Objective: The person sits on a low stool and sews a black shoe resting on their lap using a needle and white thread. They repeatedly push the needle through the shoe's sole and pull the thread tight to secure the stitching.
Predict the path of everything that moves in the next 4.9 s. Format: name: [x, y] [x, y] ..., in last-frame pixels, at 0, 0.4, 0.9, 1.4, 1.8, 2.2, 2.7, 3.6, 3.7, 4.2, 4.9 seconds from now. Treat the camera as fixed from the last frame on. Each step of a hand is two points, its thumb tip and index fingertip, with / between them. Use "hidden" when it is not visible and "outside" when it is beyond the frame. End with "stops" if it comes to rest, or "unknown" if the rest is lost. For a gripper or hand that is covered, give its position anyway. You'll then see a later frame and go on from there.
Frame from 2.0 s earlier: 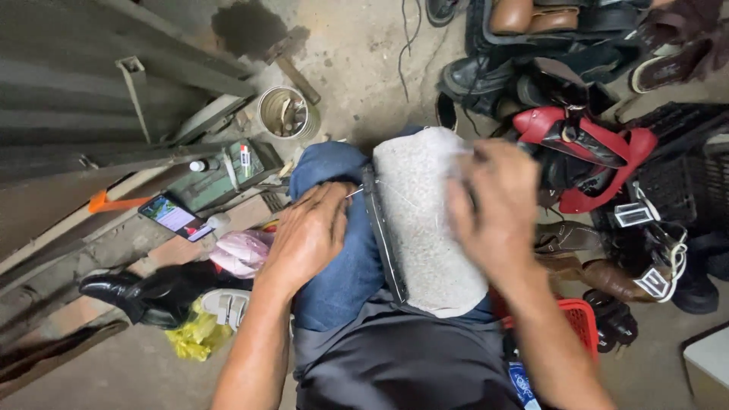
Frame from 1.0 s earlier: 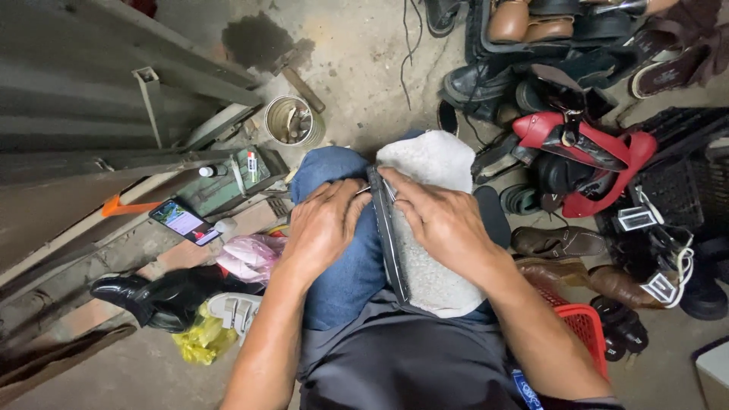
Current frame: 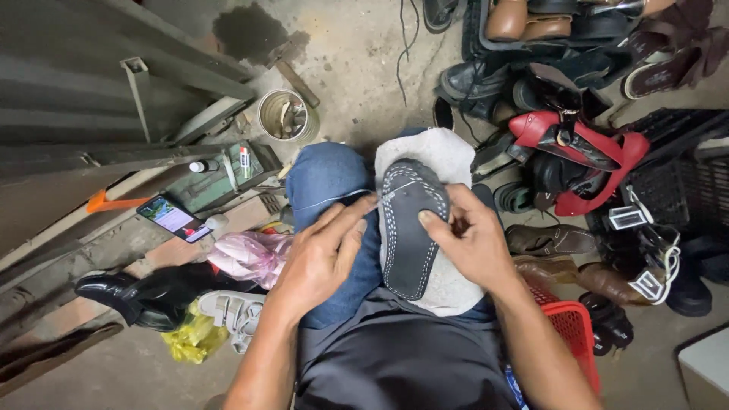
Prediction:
black shoe sole with white stitching: [411, 228] [417, 232] [412, 231] [389, 224] [392, 224] [392, 222] [392, 223] [387, 228] stops
hooked sewing needle (awl): [374, 204] [403, 207] [396, 203] [364, 188] [373, 193] [371, 187] [373, 187] [365, 192] [364, 193] [354, 193] [359, 188]
white thread: [338, 198] [338, 198] [338, 198] [338, 198] [338, 198] [338, 198] [338, 198] hidden hidden hidden [390, 184]
left hand: [360, 226]/[378, 202] [390, 232]/[407, 212] [373, 224]/[399, 211] [347, 202]/[367, 197] [353, 216]/[379, 197] [351, 218]/[376, 194] [350, 213]/[377, 193] [353, 207]/[374, 195] [352, 206]/[370, 196] [353, 204]/[355, 202] [361, 187]/[359, 193]
right hand: [426, 217]/[429, 206] [432, 227]/[436, 214] [417, 228]/[426, 199] [381, 211]/[395, 183] [395, 216]/[406, 192] [396, 209]/[408, 184] [395, 211]/[407, 183] [375, 225]/[387, 192] [380, 234]/[390, 199] [395, 196]/[396, 192] [406, 196]/[392, 172]

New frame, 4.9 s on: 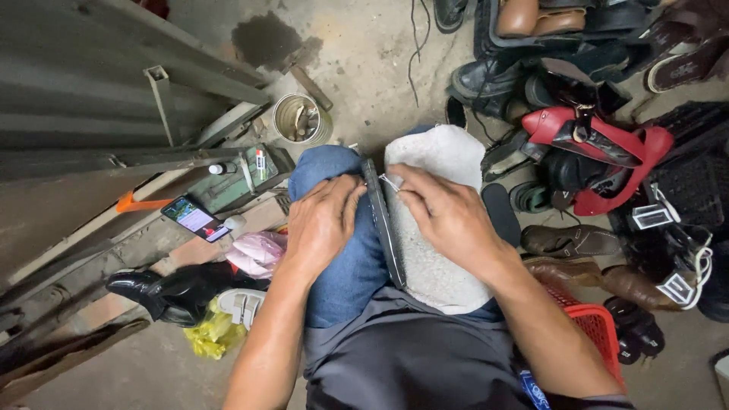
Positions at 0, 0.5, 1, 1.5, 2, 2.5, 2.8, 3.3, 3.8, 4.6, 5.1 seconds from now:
black shoe sole with white stitching: [384, 223] [384, 223] [384, 223] [392, 221] [393, 223] [398, 221] [390, 225] [390, 225] [412, 226] [421, 221] [434, 232]
hooked sewing needle (awl): [361, 187] [302, 216] [314, 204] [355, 205] [364, 190] [285, 241] [208, 273] [366, 197] [397, 208] [390, 199] [420, 206]
white thread: [390, 181] [345, 197] [349, 194] [356, 187] [365, 179] [331, 213] [301, 224] [360, 191] [321, 210] [340, 205] [340, 205]
left hand: [362, 186]/[361, 192] [324, 221]/[294, 239] [325, 206]/[324, 220] [368, 213]/[369, 217] [374, 191]/[371, 187] [271, 249]/[269, 262] [219, 269]/[221, 272] [359, 216]/[363, 198] [389, 222]/[400, 208] [386, 220]/[393, 193] [400, 233]/[420, 213]
right hand: [407, 194]/[393, 170] [407, 191]/[399, 165] [447, 238]/[454, 246] [384, 203]/[401, 186] [393, 197]/[409, 194] [397, 201]/[417, 192] [495, 173]/[505, 166] [403, 194]/[400, 186] [438, 236]/[448, 164] [435, 207]/[435, 211] [447, 224]/[445, 216]

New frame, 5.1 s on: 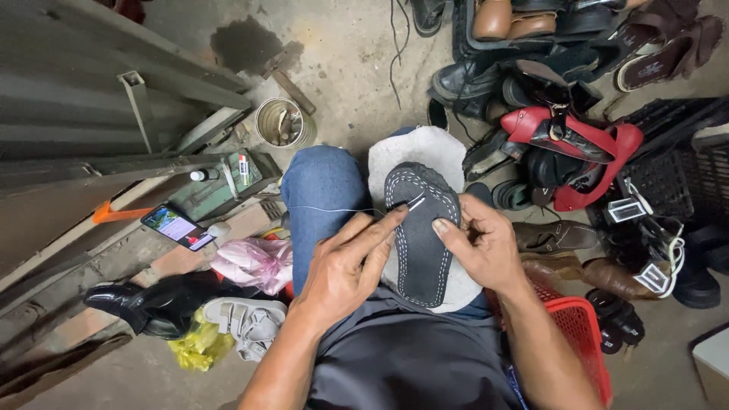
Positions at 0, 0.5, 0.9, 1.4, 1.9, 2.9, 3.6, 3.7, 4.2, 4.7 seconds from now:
black shoe sole with white stitching: [423, 233] [418, 234] [398, 237] [387, 242] [388, 243] [372, 249] [369, 249] [369, 249] [376, 246] [377, 250]
hooked sewing needle (awl): [408, 207] [402, 206] [369, 203] [357, 204] [366, 196] [343, 206] [347, 205] stops
white thread: [333, 210] [333, 210] hidden hidden hidden hidden [342, 198] [354, 200] [363, 197] [366, 203]
left hand: [388, 235]/[408, 215] [382, 233]/[403, 212] [348, 225]/[369, 211] [336, 221]/[364, 208] [353, 210]/[377, 197] [338, 213]/[347, 207] [343, 209]/[356, 211] [343, 206]/[357, 210] [347, 203]/[352, 212] [355, 210]/[329, 235]
right hand: [436, 225]/[433, 217] [427, 228]/[426, 211] [393, 225]/[401, 215] [375, 229]/[398, 227] [372, 226]/[394, 213] [377, 214]/[357, 183] [386, 221]/[379, 216] [393, 227]/[379, 226] [383, 207]/[372, 187] [385, 208]/[370, 192]

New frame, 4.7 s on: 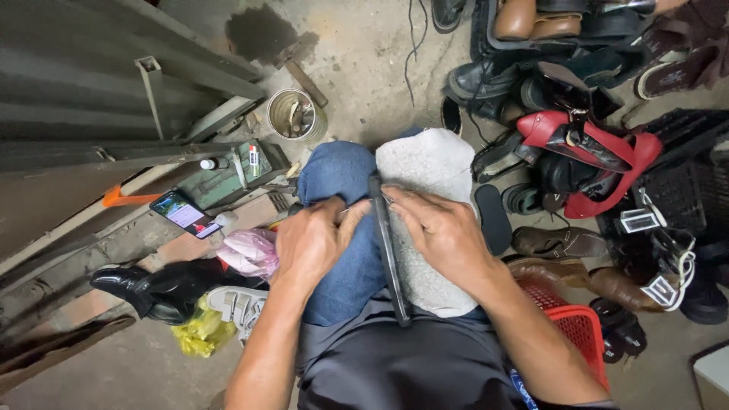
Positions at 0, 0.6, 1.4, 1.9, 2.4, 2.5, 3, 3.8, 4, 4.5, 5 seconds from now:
black shoe sole with white stitching: [388, 248] [389, 245] [399, 241] [397, 240] [398, 241] [396, 241] [396, 241] [399, 240] [399, 240] [407, 243] [415, 243]
hooked sewing needle (awl): [362, 203] [326, 212] [376, 203] [372, 213] [369, 219] [378, 225] [374, 203] [314, 216] [385, 209] [388, 230] [399, 232]
white thread: [387, 202] [349, 200] [380, 194] [373, 199] [378, 197] [379, 201] [382, 195] [342, 203] [370, 196] [327, 217] [334, 212]
left hand: [366, 207]/[338, 230] [365, 224]/[326, 224] [380, 211]/[375, 192] [363, 218]/[355, 229] [385, 220]/[392, 212] [388, 228]/[386, 226] [382, 208]/[383, 200] [324, 218]/[323, 198] [375, 215]/[373, 179] [391, 223]/[400, 211] [404, 223]/[412, 210]
right hand: [398, 207]/[384, 190] [403, 239]/[398, 227] [399, 217]/[410, 180] [397, 216]/[411, 180] [408, 233]/[429, 241] [407, 228]/[428, 244] [405, 228]/[429, 245] [532, 185]/[517, 237] [488, 196]/[465, 201] [427, 243]/[435, 216] [431, 232]/[445, 221]

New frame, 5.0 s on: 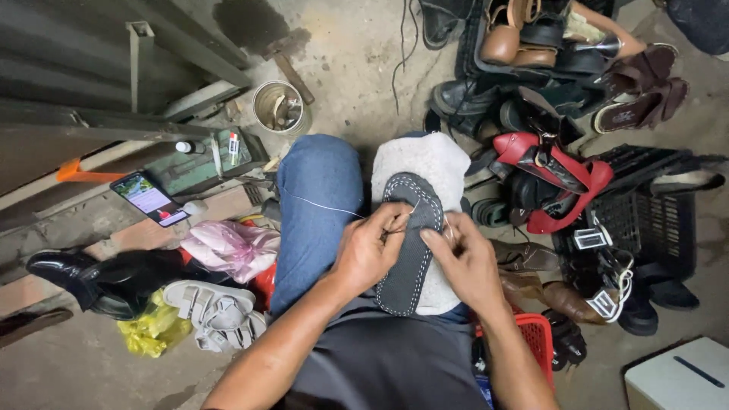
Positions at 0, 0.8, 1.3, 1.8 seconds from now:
hooked sewing needle (awl): [395, 231] [408, 208] [407, 204] [385, 205]
left hand: [401, 223]/[410, 211] [399, 231]/[413, 214] [393, 228]/[410, 213] [375, 228]/[383, 209]
right hand: [422, 236]/[435, 226] [423, 221]/[432, 228] [423, 223]/[433, 226] [407, 232]/[414, 216]

